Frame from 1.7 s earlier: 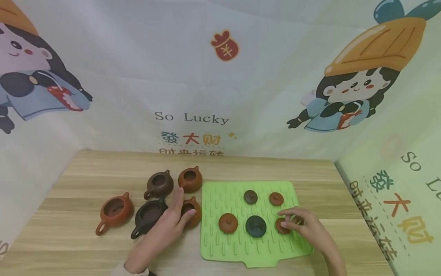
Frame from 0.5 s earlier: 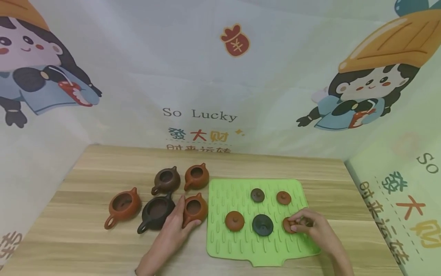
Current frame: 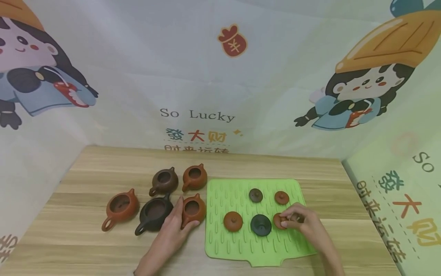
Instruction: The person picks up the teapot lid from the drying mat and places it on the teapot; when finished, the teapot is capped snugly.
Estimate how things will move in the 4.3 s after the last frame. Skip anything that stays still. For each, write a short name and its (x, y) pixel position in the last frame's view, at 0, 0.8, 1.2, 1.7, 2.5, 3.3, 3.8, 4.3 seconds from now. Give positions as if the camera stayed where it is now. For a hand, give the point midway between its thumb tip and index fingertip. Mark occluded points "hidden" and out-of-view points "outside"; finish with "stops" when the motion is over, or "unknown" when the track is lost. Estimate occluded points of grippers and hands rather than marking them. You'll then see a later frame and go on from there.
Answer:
small red clay teapot lid: (280, 221) (254, 213) (233, 211) (217, 205) (192, 201) (191, 206) stops
right hand: (270, 214) (246, 207) (226, 205) (210, 200) (188, 196) (189, 200) (189, 201) (197, 199)

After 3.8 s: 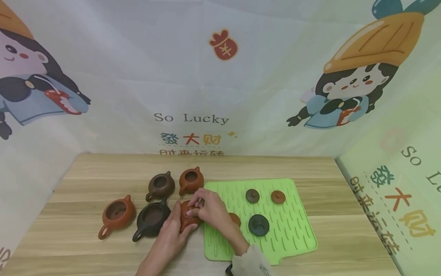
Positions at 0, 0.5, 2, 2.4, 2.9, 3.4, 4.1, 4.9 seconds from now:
black teapot lid: (258, 225) (258, 225) (258, 225) (258, 226) (252, 222) (232, 213) (211, 210) (173, 214)
left hand: (185, 206) (185, 205) (152, 209) stops
right hand: (186, 205) (194, 202) (251, 219) (251, 221) (246, 217) (227, 210) (207, 206) (173, 208)

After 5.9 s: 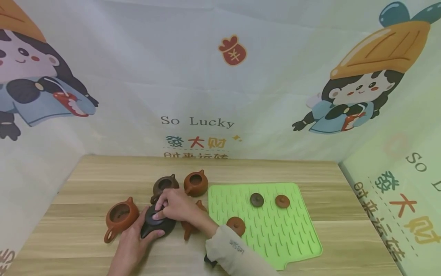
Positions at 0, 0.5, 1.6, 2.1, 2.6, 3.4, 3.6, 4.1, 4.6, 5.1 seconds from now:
large red clay teapot lid: (236, 226) (236, 226) (236, 226) (236, 227) (235, 227) (215, 216) (203, 215) (183, 214) (168, 214) (150, 215)
left hand: (157, 211) (157, 212) (151, 206) (117, 209) (120, 209) stops
right hand: (156, 209) (157, 210) (227, 214) (229, 219) (228, 221) (208, 211) (199, 209) (179, 208) (165, 208) (148, 208)

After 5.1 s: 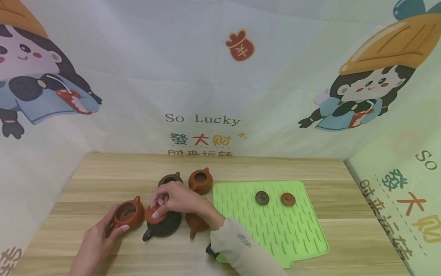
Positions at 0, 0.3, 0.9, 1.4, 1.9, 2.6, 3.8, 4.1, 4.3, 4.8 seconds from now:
large red clay teapot lid: (156, 213) (145, 212) (129, 211) (124, 215) (125, 214) stops
left hand: (126, 207) (127, 206) (125, 208) (126, 208) (126, 208) (130, 201) (195, 176) stops
right hand: (153, 207) (144, 205) (128, 204) (124, 206) (126, 203) (272, 193) (275, 195) stops

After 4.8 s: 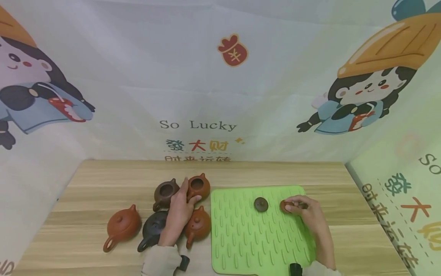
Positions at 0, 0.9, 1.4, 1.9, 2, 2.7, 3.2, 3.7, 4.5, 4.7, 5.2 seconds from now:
small red clay teapot lid: (287, 206) (270, 199) (259, 197) (246, 195) (244, 194) (221, 192) (207, 187) (197, 184) stops
right hand: (275, 199) (260, 194) (250, 191) (238, 189) (235, 189) (214, 188) (200, 182) (191, 179) (191, 180) (198, 180) (252, 198)

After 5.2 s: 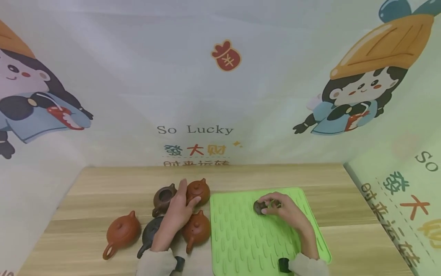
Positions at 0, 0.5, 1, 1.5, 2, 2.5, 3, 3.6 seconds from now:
dark brown teapot lid: (260, 207) (260, 206) (260, 207) (259, 207) (256, 205) (236, 209) (227, 208) hidden
left hand: (189, 183) (154, 185) (162, 190) unknown
right hand: (251, 201) (250, 201) (251, 201) (250, 201) (247, 200) (229, 203) (220, 203) unknown

